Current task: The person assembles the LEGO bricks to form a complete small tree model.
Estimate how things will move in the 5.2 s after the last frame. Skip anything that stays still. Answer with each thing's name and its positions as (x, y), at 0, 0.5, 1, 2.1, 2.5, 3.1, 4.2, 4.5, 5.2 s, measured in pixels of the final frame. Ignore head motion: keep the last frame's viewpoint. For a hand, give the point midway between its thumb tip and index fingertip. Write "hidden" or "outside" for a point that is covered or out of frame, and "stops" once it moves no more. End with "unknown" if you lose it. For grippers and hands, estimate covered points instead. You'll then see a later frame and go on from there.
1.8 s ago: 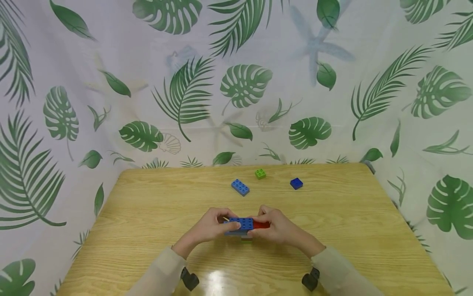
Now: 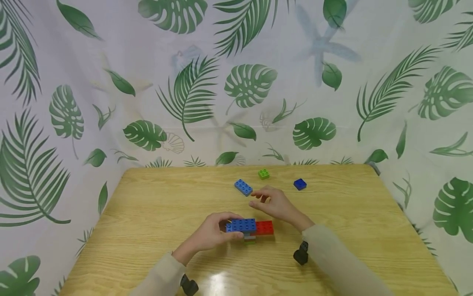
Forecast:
small lime green brick: (264, 173) (264, 173) (263, 174) (260, 173) (263, 189) (264, 216) (262, 224) stops
right hand: (256, 196) (261, 184) (268, 173) (267, 171) (269, 185) (269, 209) (265, 218) (265, 219) (266, 211)

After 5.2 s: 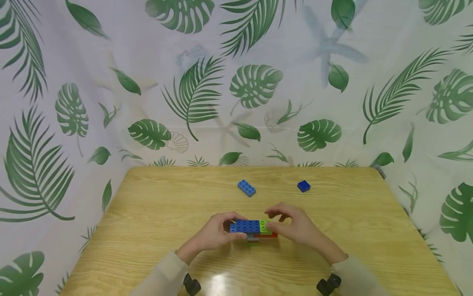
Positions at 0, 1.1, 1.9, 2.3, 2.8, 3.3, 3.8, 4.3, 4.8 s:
long light blue brick: (247, 188) (247, 188) (247, 187) (248, 187) (249, 186) (250, 192) (252, 206) (255, 219) (254, 224)
right hand: (270, 212) (260, 188) (256, 188) (258, 187) (262, 186) (263, 190) (266, 203) (268, 213) (268, 219)

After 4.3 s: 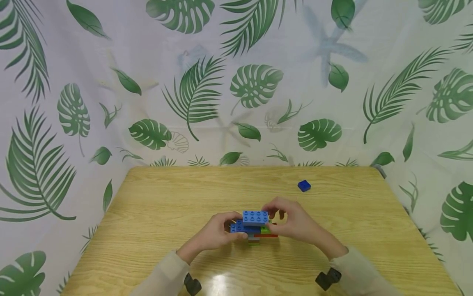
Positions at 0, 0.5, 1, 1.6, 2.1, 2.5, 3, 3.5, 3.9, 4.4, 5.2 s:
right hand: (268, 213) (268, 218) (269, 219) (269, 219) (268, 219) (269, 218) (268, 219) (268, 218) (283, 192) (304, 180) (305, 182)

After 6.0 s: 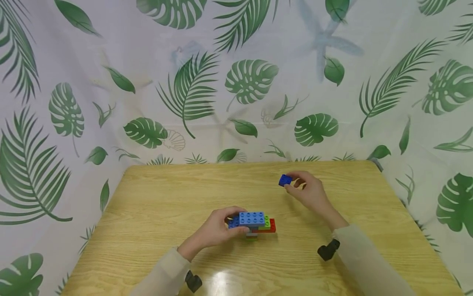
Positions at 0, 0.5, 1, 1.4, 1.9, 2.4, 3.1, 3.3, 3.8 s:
multicolored LEGO tree model: (251, 224) (251, 225) (252, 225) (251, 225) (251, 225) (251, 225) (251, 225) (251, 222) (250, 210)
small lime green brick: (267, 221) (267, 222) (265, 227) (266, 219) (266, 219) (266, 219) (267, 220) (265, 216) (260, 205)
long light blue brick: (251, 219) (251, 218) (251, 219) (249, 220) (249, 220) (249, 221) (249, 221) (248, 217) (249, 198)
small dark blue brick: (285, 180) (269, 193) (256, 207) (252, 214) (252, 215) (251, 215) (252, 215) (251, 210) (249, 191)
left hand: (255, 215) (255, 214) (255, 215) (255, 214) (255, 214) (255, 214) (254, 215) (254, 211) (250, 195)
right hand: (289, 179) (275, 190) (263, 203) (259, 210) (258, 210) (257, 211) (258, 211) (259, 205) (263, 198)

